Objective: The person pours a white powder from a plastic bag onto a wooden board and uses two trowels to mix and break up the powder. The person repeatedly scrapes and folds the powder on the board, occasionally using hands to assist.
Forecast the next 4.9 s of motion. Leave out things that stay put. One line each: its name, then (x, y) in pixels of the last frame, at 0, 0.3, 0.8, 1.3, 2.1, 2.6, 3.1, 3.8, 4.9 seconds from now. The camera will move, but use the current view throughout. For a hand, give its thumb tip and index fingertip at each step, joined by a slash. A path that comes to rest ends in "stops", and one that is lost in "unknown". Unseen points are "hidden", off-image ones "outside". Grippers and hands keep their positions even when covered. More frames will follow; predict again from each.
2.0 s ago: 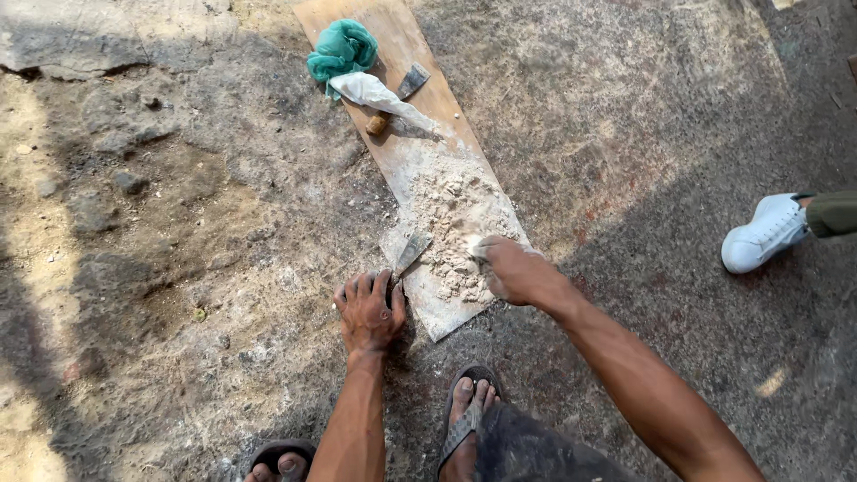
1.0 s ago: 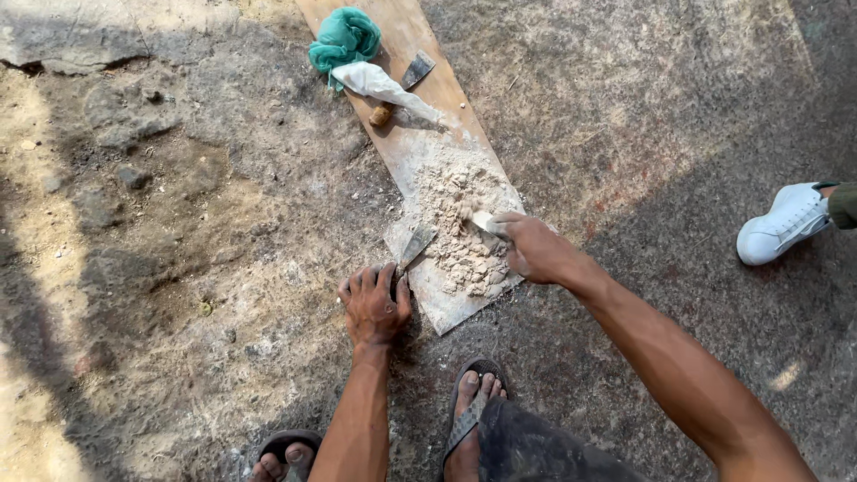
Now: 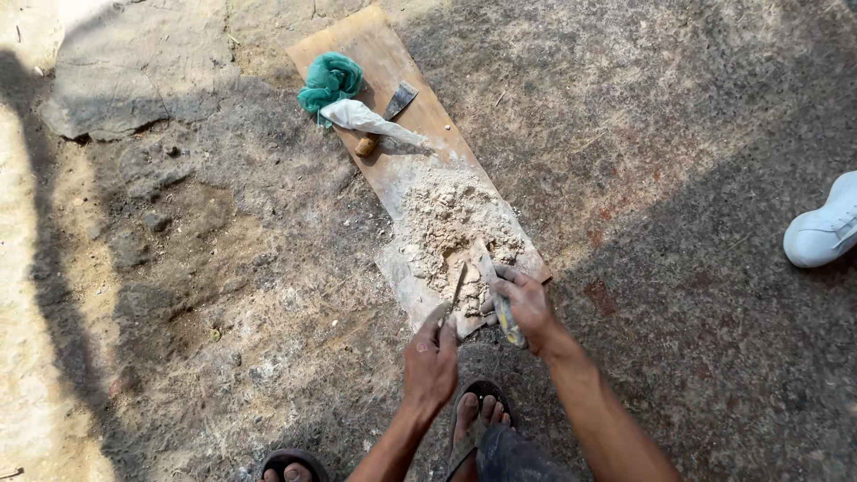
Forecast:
putty knife with grey and yellow handle: (498, 297) (480, 288) (488, 295) (502, 289) (499, 290) (487, 299) (498, 289) (538, 318) (539, 324)
putty knife with brown wooden handle: (451, 304) (467, 296) (471, 290) (452, 292) (475, 297) (479, 292) (469, 295) (401, 312) (390, 296)
left hand: (448, 325)/(446, 304) (467, 310)/(465, 294) (474, 301)/(469, 282) (454, 310)/(452, 290) (477, 319)/(476, 303) (485, 316)/(483, 299) (471, 314)/(468, 298) (409, 323)/(396, 313) (391, 320)/(382, 301)
right hand: (497, 285)/(496, 267) (478, 295)/(476, 281) (489, 294)/(485, 283) (489, 305)/(492, 297) (491, 323)/(501, 332) (483, 334)/(492, 342) (495, 314)/(496, 306) (548, 330)/(546, 307) (545, 327)/(542, 319)

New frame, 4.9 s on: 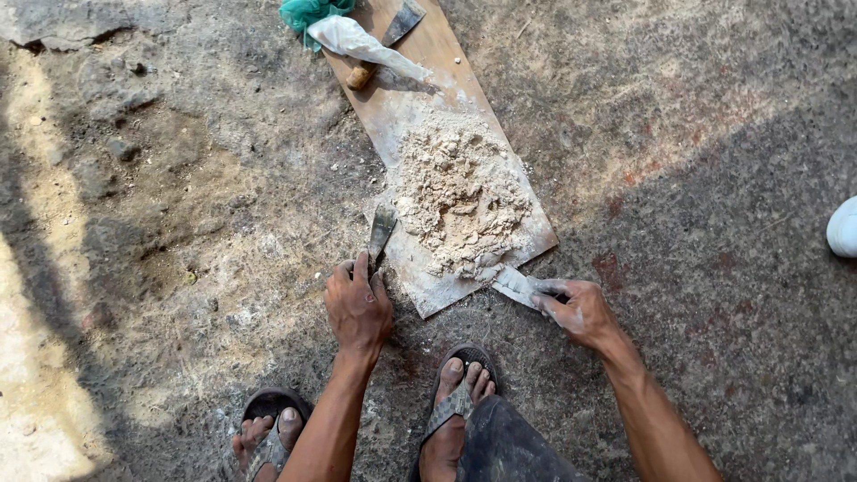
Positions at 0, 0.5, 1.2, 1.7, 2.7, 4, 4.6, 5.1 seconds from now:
putty knife with grey and yellow handle: (533, 293) (533, 288) (498, 280) (513, 263) (493, 246) (535, 199) (547, 266) (521, 237)
putty knife with brown wooden handle: (374, 252) (369, 255) (368, 256) (377, 259) (396, 258) (391, 271) stops
left hand: (373, 277)/(364, 256) (365, 280)/(361, 258) (362, 279)/(361, 259) (379, 281)/(369, 266) (409, 275)/(393, 249) (376, 248)/(359, 222) stops
right hand: (539, 298)/(537, 288) (538, 296)/(534, 286) (493, 284)/(492, 280) (505, 236)/(490, 256) (487, 257)/(491, 247) (530, 210)/(533, 222) (541, 287)/(544, 265) (517, 228)/(514, 225)

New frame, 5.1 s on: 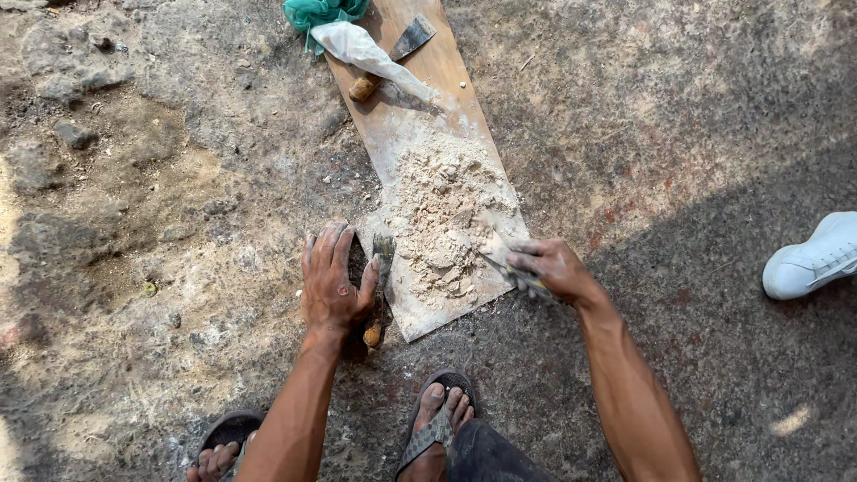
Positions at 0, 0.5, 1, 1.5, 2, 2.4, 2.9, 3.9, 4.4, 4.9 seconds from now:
putty knife with grey and yellow handle: (514, 269) (483, 268) (506, 255) (508, 290) (500, 309) (488, 315) (492, 288) (477, 266) (470, 285) (460, 247)
putty knife with brown wooden handle: (378, 291) (378, 291) (378, 291) (384, 289) (332, 289) (330, 270) (323, 286) stops
left hand: (373, 267)/(351, 237) (374, 264)/(351, 238) (382, 286)/(350, 254) (392, 318)/(378, 295) (332, 316)/(309, 296) (360, 284)/(349, 268) (429, 268)/(430, 258) (409, 293)/(392, 254) (419, 293)/(401, 250) (425, 296)/(392, 244)
right hand: (512, 261)/(507, 256) (473, 290)/(470, 266) (503, 276)/(501, 255) (496, 302)/(502, 286) (492, 318)/(507, 296) (477, 327)/(490, 305) (484, 309)/(488, 303) (478, 296)/(479, 295) (473, 312)/(475, 317) (463, 275)/(468, 284)

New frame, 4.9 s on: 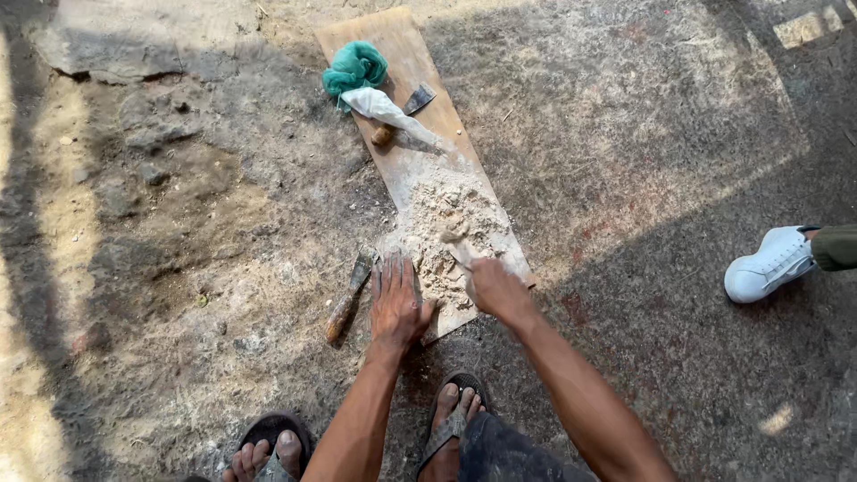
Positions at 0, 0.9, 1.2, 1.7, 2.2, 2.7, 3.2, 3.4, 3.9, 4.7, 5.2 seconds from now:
putty knife with grey and yellow handle: (466, 258) (471, 257) (466, 245) (454, 268) (442, 261) (447, 257) (495, 259) (492, 233) (496, 232) (487, 254) (481, 248)
left hand: (438, 301)/(408, 259) (436, 305)/(407, 256) (430, 296)/(407, 256) (410, 289)/(401, 254) (406, 283)/(396, 251) (423, 301)/(396, 247) (421, 293)/(395, 251) (426, 295)/(396, 252) (408, 273)/(396, 253) stops
right hand: (470, 281)/(474, 290) (476, 281)/(482, 290) (464, 270)/(476, 271) (453, 285)/(468, 292) (443, 287)/(457, 285) (445, 287)/(449, 290) (487, 265)/(499, 274) (469, 248)/(484, 253) (475, 238)/(487, 245) (461, 254)/(479, 259) (454, 249)/(470, 255)

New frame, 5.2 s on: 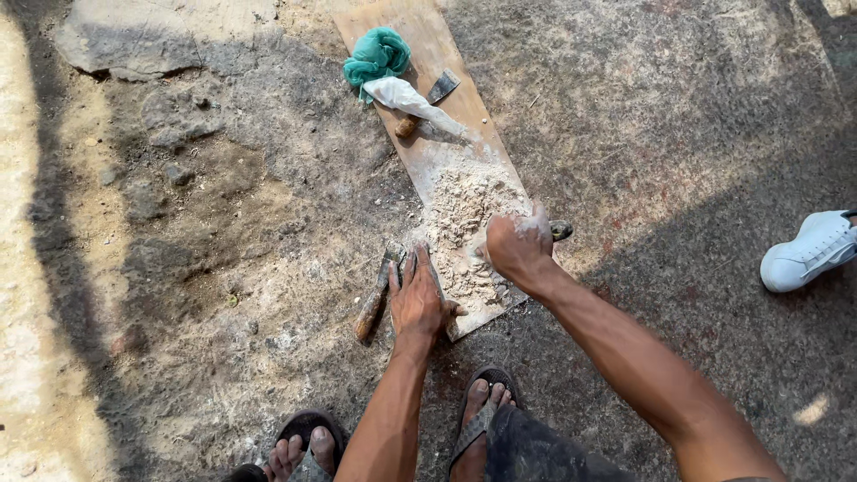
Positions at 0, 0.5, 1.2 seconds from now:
putty knife with grey and yellow handle: (512, 240) (532, 312) (503, 296)
putty knife with brown wooden handle: (379, 293) (382, 285) (499, 306)
left hand: (439, 273)/(425, 249) (396, 298)/(364, 281) (490, 333)/(492, 303)
right hand: (483, 242)/(500, 248) (520, 297)/(517, 283) (505, 296)/(500, 279)

